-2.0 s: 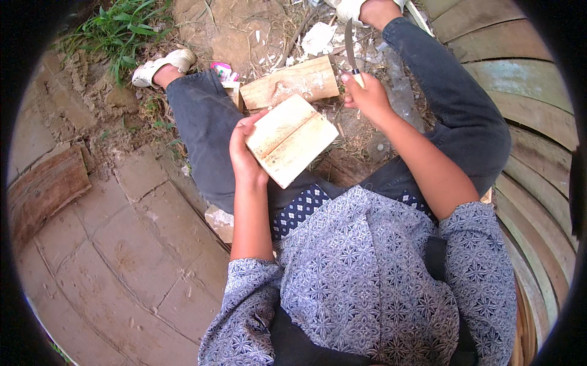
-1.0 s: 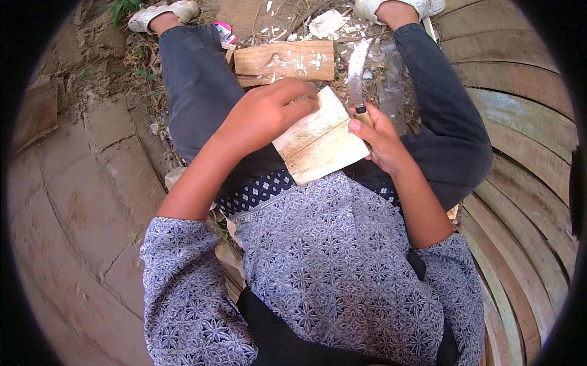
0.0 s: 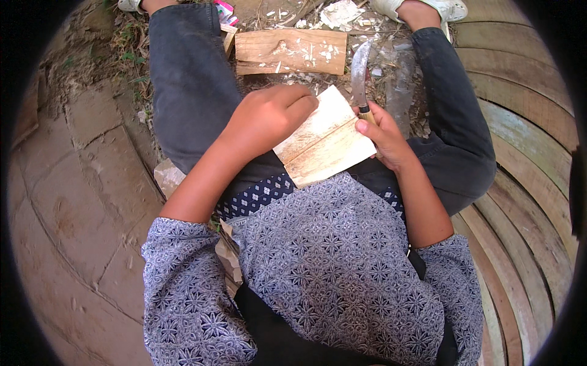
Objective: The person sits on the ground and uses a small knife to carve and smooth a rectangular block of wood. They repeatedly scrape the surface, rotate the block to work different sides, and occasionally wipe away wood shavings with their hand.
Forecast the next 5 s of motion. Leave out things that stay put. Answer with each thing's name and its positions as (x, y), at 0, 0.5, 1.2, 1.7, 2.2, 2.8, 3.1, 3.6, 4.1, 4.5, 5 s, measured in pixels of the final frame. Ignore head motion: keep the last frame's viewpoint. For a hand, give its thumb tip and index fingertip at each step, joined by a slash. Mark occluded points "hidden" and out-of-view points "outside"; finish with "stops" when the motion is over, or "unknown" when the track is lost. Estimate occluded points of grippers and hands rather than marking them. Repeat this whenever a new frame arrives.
pale rectangular wooden block with raised rim: (325, 137) (327, 138) (324, 138) (323, 137) (319, 138) (313, 126) (282, 65) (275, 38) (272, 39) (276, 52) (293, 48)
small curved knife with wooden handle: (360, 93) (362, 95) (359, 96) (358, 94) (358, 95) (371, 91) (372, 81) (360, 79) (346, 91) (343, 85) (341, 75)
left hand: (306, 110)/(311, 101) (310, 104)/(308, 100) (304, 110)/(311, 99) (306, 106)/(313, 99) (297, 68)/(295, 57) (297, 72)/(310, 85) (248, 35)/(264, 35) (281, 75)/(285, 47) (257, 51)/(242, 46) (269, 57)/(249, 37) (285, 59)/(292, 43)
right hand: (354, 119)/(347, 109) (352, 122)/(348, 111) (347, 126)/(345, 113) (347, 123)/(344, 112) (348, 124)/(344, 112) (367, 98)/(361, 101) (367, 92)/(363, 102) (355, 90)/(354, 99) (345, 100)/(343, 96) (347, 101)/(348, 91) (341, 96)/(342, 80)

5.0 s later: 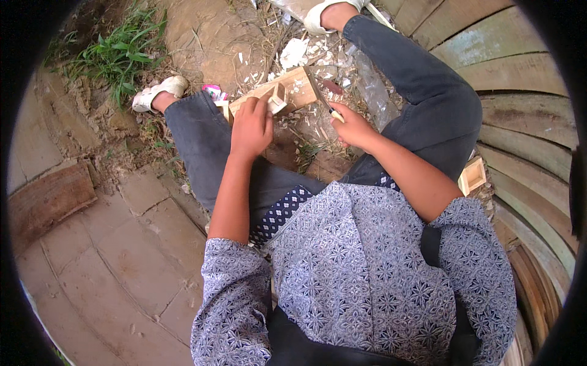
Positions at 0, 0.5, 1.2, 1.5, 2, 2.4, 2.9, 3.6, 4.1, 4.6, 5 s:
pale rectangular wooden block with raised rim: (271, 101) (270, 110) (282, 124) (296, 126) (299, 126) (299, 124) stops
small curved knife with wooden handle: (325, 102) (309, 123) (315, 124) (320, 117) (299, 110) (328, 112) (320, 105) (313, 104) (320, 110) (320, 105) (322, 99)
left hand: (269, 112)/(269, 96) (284, 118)/(267, 110) (297, 130)/(289, 128) (305, 134)/(299, 132) (311, 133)/(306, 131) (312, 131)/(308, 131) (314, 129)/(307, 127) (309, 126)/(304, 126) (309, 128)/(305, 129) stops
right hand: (332, 121)/(329, 106) (317, 134)/(314, 122) (325, 133)/(317, 126) (329, 121)/(324, 116) (313, 115)/(308, 109) (335, 117)/(330, 110) (330, 112)/(325, 103) (320, 108)/(318, 102) (324, 111)/(324, 110) (322, 107)/(326, 104) (324, 102)/(330, 101)

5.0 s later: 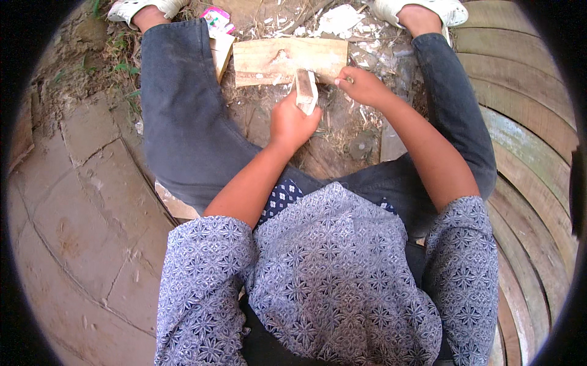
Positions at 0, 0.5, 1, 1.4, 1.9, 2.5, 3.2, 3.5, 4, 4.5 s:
pale rectangular wooden block with raised rim: (305, 91) (302, 94) (303, 93) (292, 92) (274, 85) (270, 91) (274, 89) (274, 88) (274, 90) (290, 80)
small curved knife with wooden handle: (334, 78) (328, 81) (329, 86) (318, 77) (328, 82) (297, 68) (312, 62) (306, 63) (311, 67) (315, 82)
left hand: (315, 108)/(306, 101) (313, 108)/(305, 102) (312, 108)/(305, 102) (308, 106)/(300, 100) (285, 81)/(275, 74) (283, 81)/(273, 74) (285, 82)/(276, 72) (284, 83)/(275, 72) (285, 83)/(276, 73) (297, 96)/(284, 83)
right hand: (335, 82)/(340, 82) (328, 85)/(339, 86) (327, 86)/(336, 90) (318, 82)/(326, 85) (334, 103)/(331, 85) (314, 91)/(309, 73) (319, 81)/(314, 64) (315, 84)/(310, 65) (317, 84)/(312, 64) (322, 99)/(318, 83)

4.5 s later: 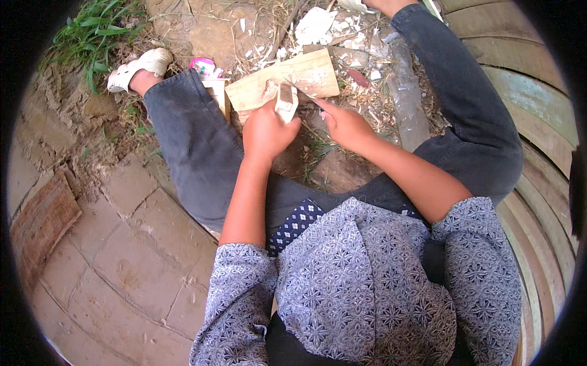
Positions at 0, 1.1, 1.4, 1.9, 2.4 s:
pale rectangular wooden block with raised rim: (285, 104) (288, 105) (282, 116) (262, 93) (264, 95)
small curved knife with wooden handle: (310, 98) (312, 97) (322, 99) (325, 78) (322, 78)
left hand: (295, 118)/(282, 108) (299, 120)/(286, 108) (304, 131)/(292, 121) (298, 114)/(283, 98) (249, 101)/(227, 100)
right hand: (321, 113)/(314, 97) (325, 112)/(319, 99) (333, 111)/(326, 101) (337, 95)/(331, 85) (334, 95)/(330, 83)

